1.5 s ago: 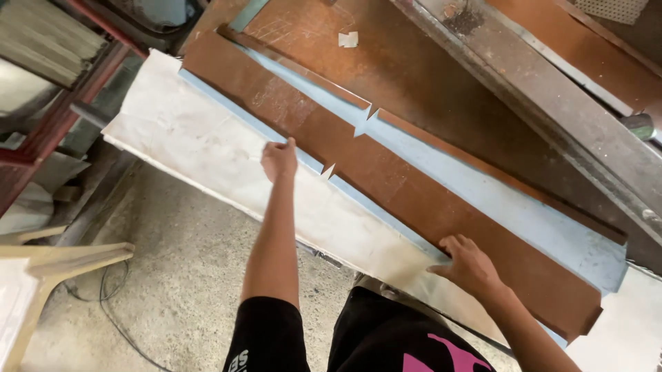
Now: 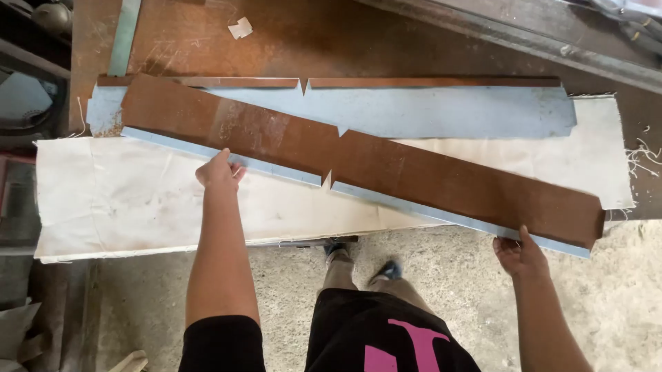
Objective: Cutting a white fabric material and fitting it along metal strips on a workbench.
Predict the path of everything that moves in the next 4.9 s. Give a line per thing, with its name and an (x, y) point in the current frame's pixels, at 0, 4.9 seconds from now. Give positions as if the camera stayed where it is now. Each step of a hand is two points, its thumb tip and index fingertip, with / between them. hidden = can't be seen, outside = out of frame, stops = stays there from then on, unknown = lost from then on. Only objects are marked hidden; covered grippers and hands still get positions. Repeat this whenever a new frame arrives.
brown metal strip with blue folded edge: (346, 161) (318, 277)
long white fabric strip: (310, 212) (322, 169)
left hand: (223, 156)/(222, 163) (169, 202)/(173, 213)
right hand: (525, 229)/(515, 231) (523, 358)/(512, 348)

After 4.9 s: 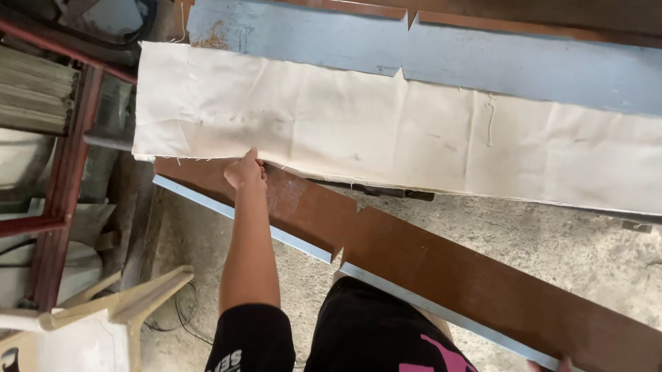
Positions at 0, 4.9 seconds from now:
brown metal strip with blue folded edge: (372, 246) (399, 187)
long white fabric strip: (403, 134) (388, 136)
right hand: (598, 361)/(585, 349) outside

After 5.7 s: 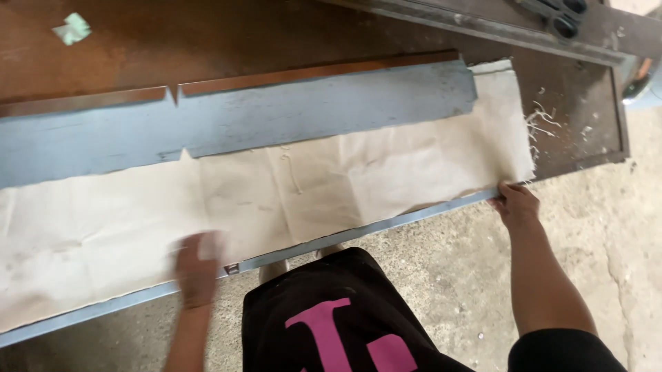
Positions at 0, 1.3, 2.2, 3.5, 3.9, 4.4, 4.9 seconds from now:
brown metal strip with blue folded edge: (243, 266) (236, 267) (233, 267) (210, 262) stops
long white fabric strip: (207, 207) (211, 212) (204, 211) (165, 207) (163, 210) (171, 214) (173, 216)
left hand: (218, 239)/(208, 230) (358, 228)/(359, 223) (354, 224)/(357, 221) outside outside outside (61, 258)/(53, 255)
right hand: (504, 185)/(504, 186) (448, 208)/(446, 200) (387, 221)/(380, 211) (302, 223)/(305, 214) (300, 217)/(309, 208) (302, 225)/(310, 213) (290, 238)/(300, 216)

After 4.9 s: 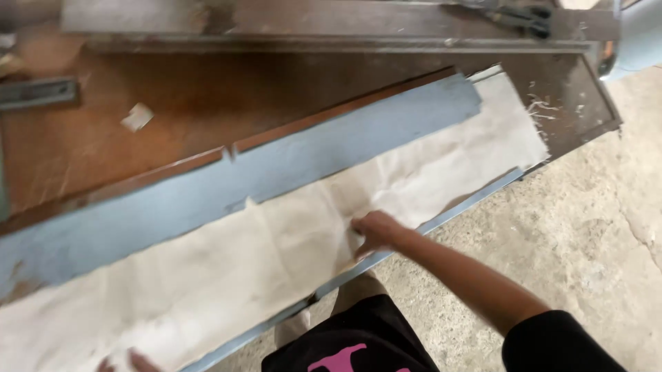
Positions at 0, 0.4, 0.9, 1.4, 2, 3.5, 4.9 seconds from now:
brown metal strip with blue folded edge: (310, 300) (310, 300) (310, 300) (310, 300) (310, 300) (327, 273) (318, 279)
long white fabric strip: (269, 258) (283, 244) stops
small notched metal piece: (137, 118) (137, 118) (137, 118) (152, 117) (153, 121) (354, 238) (309, 264)
left hand: (161, 328)/(153, 327) (336, 232)/(314, 216) (336, 219)/(302, 204) (347, 210)/(312, 195) (342, 203)/(310, 193) (336, 262)/(344, 275) (296, 277)/(306, 288)
right hand: (360, 259)/(362, 238) (378, 190)/(380, 187) (305, 122)/(308, 122) (164, 126)/(158, 112) (168, 123)/(164, 116) (359, 236)/(354, 232) (312, 261)/(314, 255)

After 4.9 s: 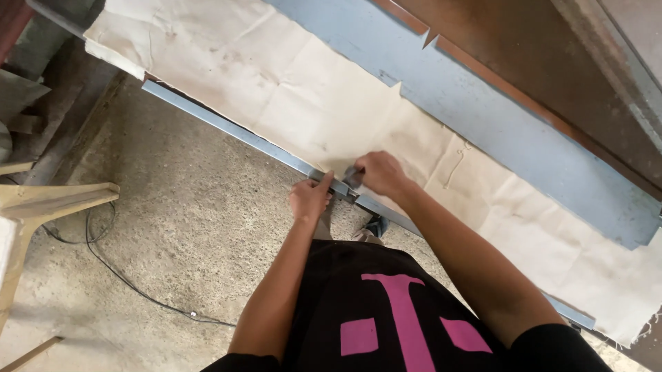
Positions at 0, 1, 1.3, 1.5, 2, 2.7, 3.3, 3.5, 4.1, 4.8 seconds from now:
brown metal strip with blue folded edge: (346, 193) (356, 200) (354, 198) (354, 198) (343, 193) (348, 186) (343, 188) (343, 187) (349, 202) (359, 201)
long white fabric strip: (367, 139) (367, 139) (367, 139) (367, 139) (351, 130) (334, 112) (353, 126) (354, 127) (356, 138) (370, 137)
small notched metal piece: (353, 177) (323, 155) (307, 150) (296, 140) (294, 141) (255, 120) (214, 104) (213, 106) (203, 101) (207, 80)
left hand: (331, 177)/(327, 193) (302, 163)/(306, 186) (272, 160)/(280, 177) (218, 143)/(230, 153) (179, 93)/(177, 99) (158, 88)/(158, 95) (170, 90)/(168, 97) (171, 91)/(171, 98) (171, 92)/(172, 101) (172, 99)/(171, 104)
right hand: (354, 180)/(358, 179) (330, 155)/(332, 153) (315, 151)/(319, 149) (301, 144)/(306, 143) (303, 145)/(308, 142) (263, 124)/(268, 117) (222, 107)/(228, 105) (218, 113)/(226, 112) (202, 102)/(212, 100) (205, 84)/(217, 80)

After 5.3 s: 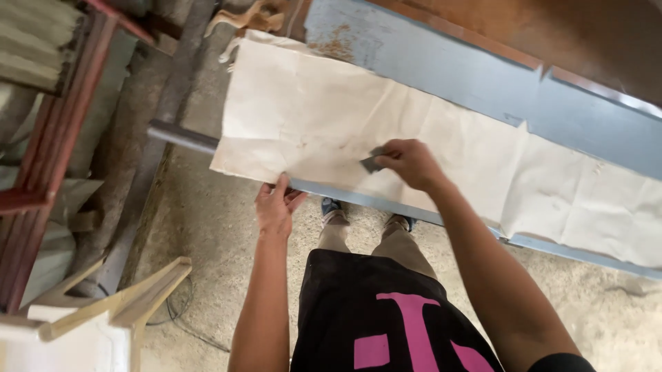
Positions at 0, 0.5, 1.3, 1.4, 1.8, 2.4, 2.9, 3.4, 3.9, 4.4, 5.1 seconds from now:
brown metal strip with blue folded edge: (512, 240) (527, 253) (527, 253) (527, 253) (527, 253) (527, 253) (527, 253) (527, 253) (527, 253) (527, 253) (501, 245)
long white fabric strip: (502, 178) (508, 189) (508, 189) (508, 189) (508, 189) (508, 189) (513, 193) (524, 197) (429, 171) (511, 190) (493, 187)
small notched metal piece: (372, 160) (521, 221) (545, 208) (585, 229) outside outside outside outside outside hidden hidden
left hand: (281, 177)/(279, 183) (320, 203)/(319, 205) (494, 247)/(498, 226) (516, 256)/(515, 232) (552, 269)/(564, 241) (559, 273)/(563, 236) (572, 275)/(586, 239) (573, 273)/(580, 240) (570, 269)/(572, 232) (510, 255)/(495, 217) (333, 182)/(327, 198)
right hand: (379, 165)/(381, 158) (529, 221)/(526, 217) (558, 215)/(555, 209) (600, 232)/(597, 224) outside outside outside outside outside outside (644, 272)/(636, 276)

